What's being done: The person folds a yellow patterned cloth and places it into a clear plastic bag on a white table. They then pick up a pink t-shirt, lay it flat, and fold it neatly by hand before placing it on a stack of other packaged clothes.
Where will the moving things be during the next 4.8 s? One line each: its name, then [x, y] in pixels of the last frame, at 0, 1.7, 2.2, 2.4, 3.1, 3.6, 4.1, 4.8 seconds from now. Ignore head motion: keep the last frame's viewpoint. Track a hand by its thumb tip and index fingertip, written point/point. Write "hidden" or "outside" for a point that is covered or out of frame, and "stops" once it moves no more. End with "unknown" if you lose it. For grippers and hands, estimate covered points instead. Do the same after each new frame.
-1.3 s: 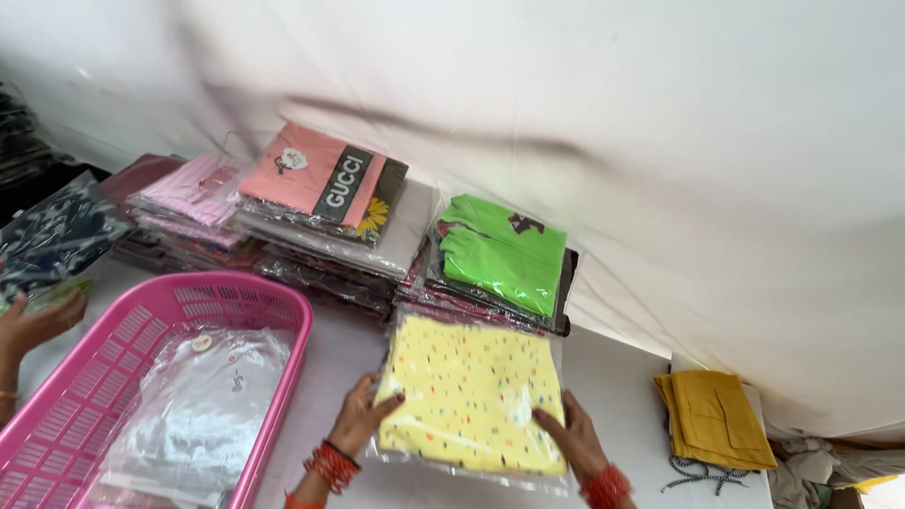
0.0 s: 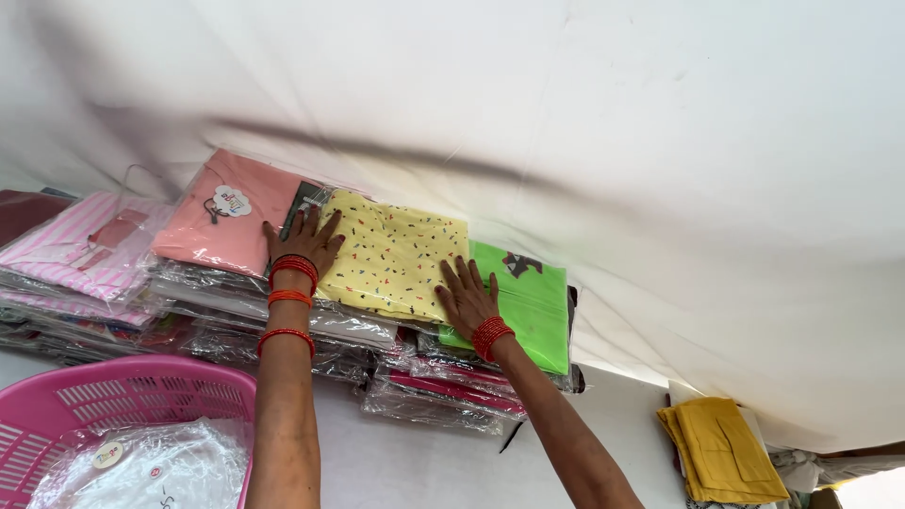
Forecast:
bagged yellow patterned garment: [392, 257] hidden [485, 386] stops
right hand: [436, 289]/[442, 261] outside outside outside outside outside outside outside

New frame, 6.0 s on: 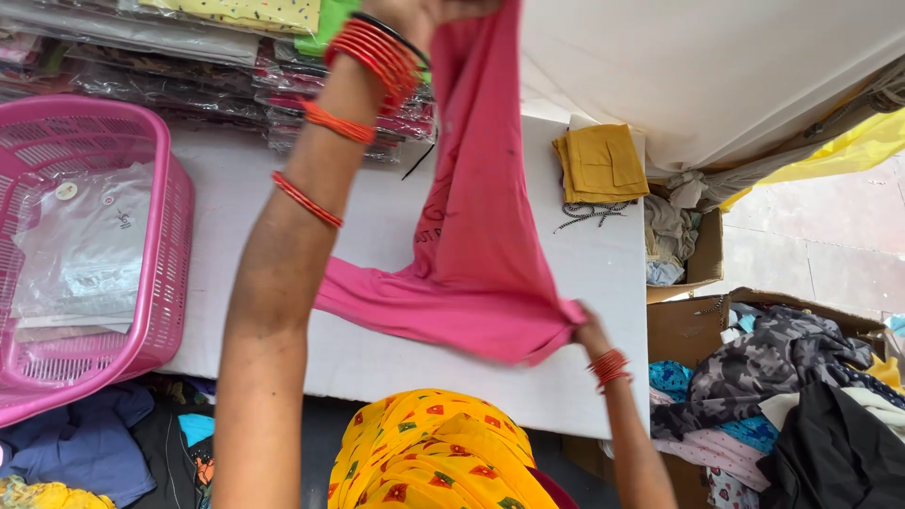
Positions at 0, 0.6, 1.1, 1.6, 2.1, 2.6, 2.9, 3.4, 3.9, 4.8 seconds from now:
pink printed t-shirt: [474, 240] [515, 102] [479, 110] [468, 265] [463, 288] [475, 291] [484, 291] [467, 291] [457, 284] [450, 278]
right hand: [574, 310]/[566, 302] [860, 115]/[864, 95] [809, 173]/[821, 155] [618, 382]/[609, 347] [643, 396]/[639, 384] [642, 424]/[638, 408] [564, 372]/[577, 352] [564, 346]/[593, 334] [481, 289]/[496, 266] [483, 286]/[498, 265]

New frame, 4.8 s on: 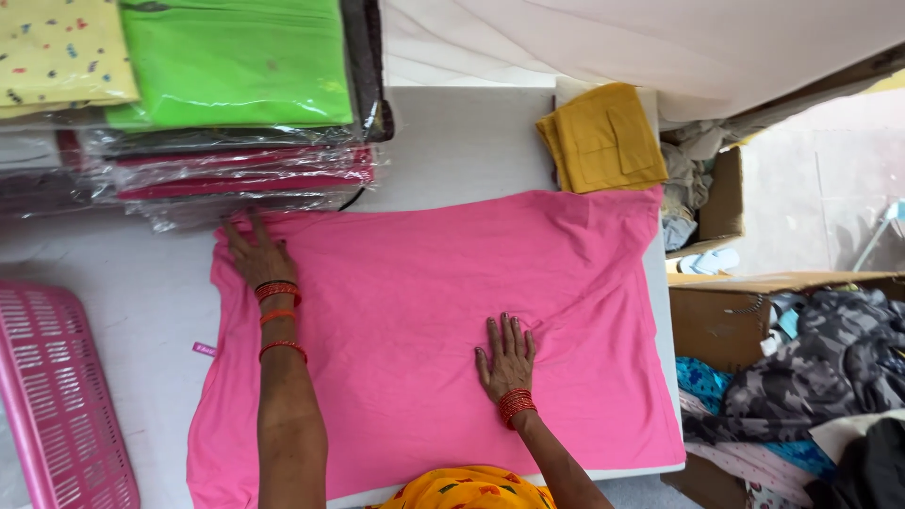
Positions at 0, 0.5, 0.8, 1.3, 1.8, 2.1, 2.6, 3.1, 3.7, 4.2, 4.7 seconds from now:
pink printed t-shirt: [436, 345] [433, 349] [437, 340] [443, 363] [450, 327] [442, 326] [456, 325] [451, 333] [453, 366] [450, 376] [447, 358]
left hand: [284, 242]/[254, 208] [302, 241]/[271, 224] [307, 254]/[258, 228] [296, 249]/[272, 248] [252, 233]/[252, 242] [330, 248]/[278, 234] [338, 271]/[311, 247] [349, 271]/[318, 247] [293, 463]/[259, 439] outside outside
right hand: [479, 346]/[493, 315] [573, 244]/[579, 222] [569, 221]/[571, 188] [615, 267]/[613, 247] [667, 173]/[666, 175] [638, 191]/[659, 153] [611, 279]/[640, 259] [645, 282]/[681, 269] [657, 425]/[695, 416] [666, 468]/[701, 469] [669, 454]/[677, 452]

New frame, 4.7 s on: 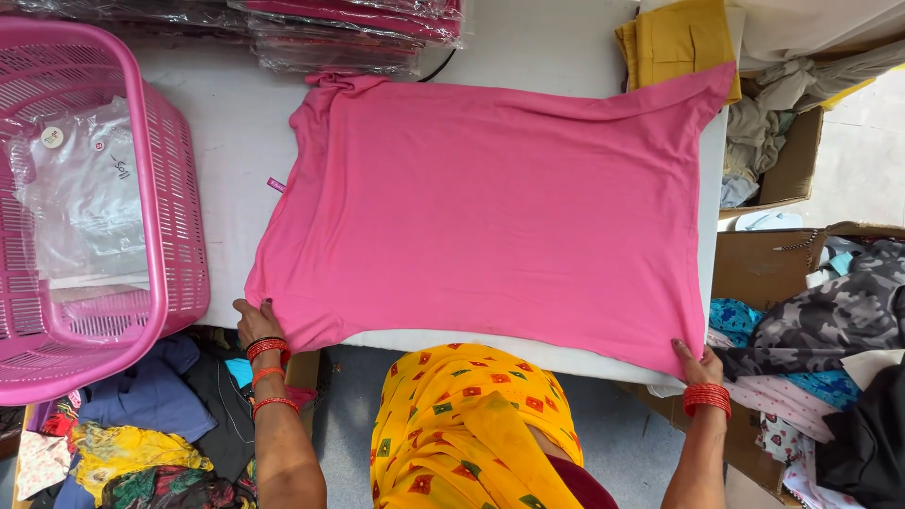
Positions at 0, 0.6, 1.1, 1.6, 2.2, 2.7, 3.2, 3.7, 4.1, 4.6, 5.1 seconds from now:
pink printed t-shirt: [488, 215] [495, 218] [489, 221] [477, 216] [472, 211] [467, 215] [465, 215] [477, 208] [470, 210] stops
left hand: [265, 301]/[246, 308] [261, 251]/[244, 231] [292, 130]/[281, 124] [257, 123]/[254, 120] [294, 153]/[270, 132] [384, 193]/[351, 170] [291, 260]/[252, 244] [366, 277]/[332, 260] [354, 281]/[317, 264] [354, 271]/[317, 254] [352, 269]/[315, 252]
right hand: [674, 339]/[682, 344] [658, 322]/[699, 310] [547, 247]/[576, 235] [547, 244]/[575, 233] [548, 242]/[576, 231] [549, 244]/[576, 233] [545, 248]/[575, 235] [610, 285]/[643, 269] [683, 308]/[715, 307] [663, 321]/[682, 333] [674, 351]/[690, 352]

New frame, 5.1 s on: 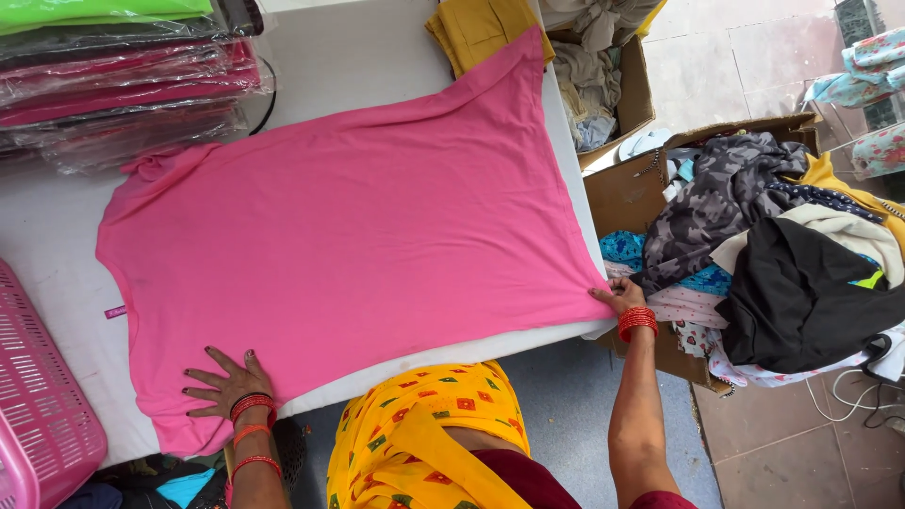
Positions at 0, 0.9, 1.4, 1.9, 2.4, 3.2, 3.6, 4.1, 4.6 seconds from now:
left hand: [250, 347]/[204, 346] [387, 326]/[338, 293] [391, 333]/[338, 298] [394, 334]/[341, 299] [393, 335]/[340, 299] [396, 333]/[342, 292] [386, 328]/[338, 287] [309, 339]/[286, 312] [259, 342]/[211, 335]
right hand: [588, 291]/[603, 285] [529, 182]/[547, 153] [511, 121]/[539, 117] [526, 119]/[546, 105] [457, 150]/[460, 117] [422, 241]/[423, 204] [563, 222]/[602, 210] [452, 287]/[473, 256] [543, 272]/[581, 263]

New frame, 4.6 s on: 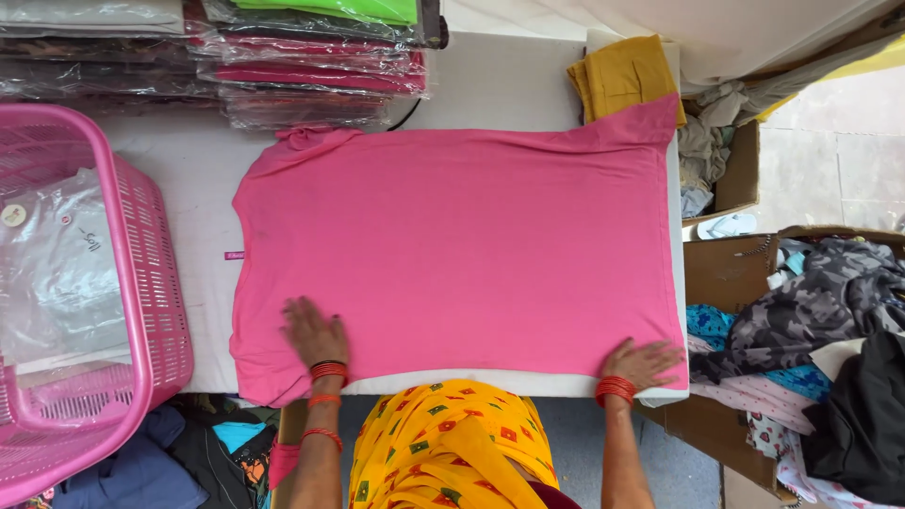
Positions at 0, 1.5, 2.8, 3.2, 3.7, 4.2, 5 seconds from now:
pink printed t-shirt: [455, 254] [438, 246] [439, 239] [444, 228] [438, 243] [443, 239] [431, 247]
left hand: [340, 319]/[302, 299] [350, 252]/[323, 234] [344, 247]/[320, 231] [344, 247]/[320, 229] [344, 248]/[322, 231] [337, 252]/[314, 243] [344, 251]/[321, 236]
right hand: [625, 334]/[665, 336] [459, 167]/[465, 136] [481, 178]/[485, 149] [503, 95]/[514, 67] [391, 210]/[384, 174] [554, 174]/[571, 149] [568, 221]/[592, 197]

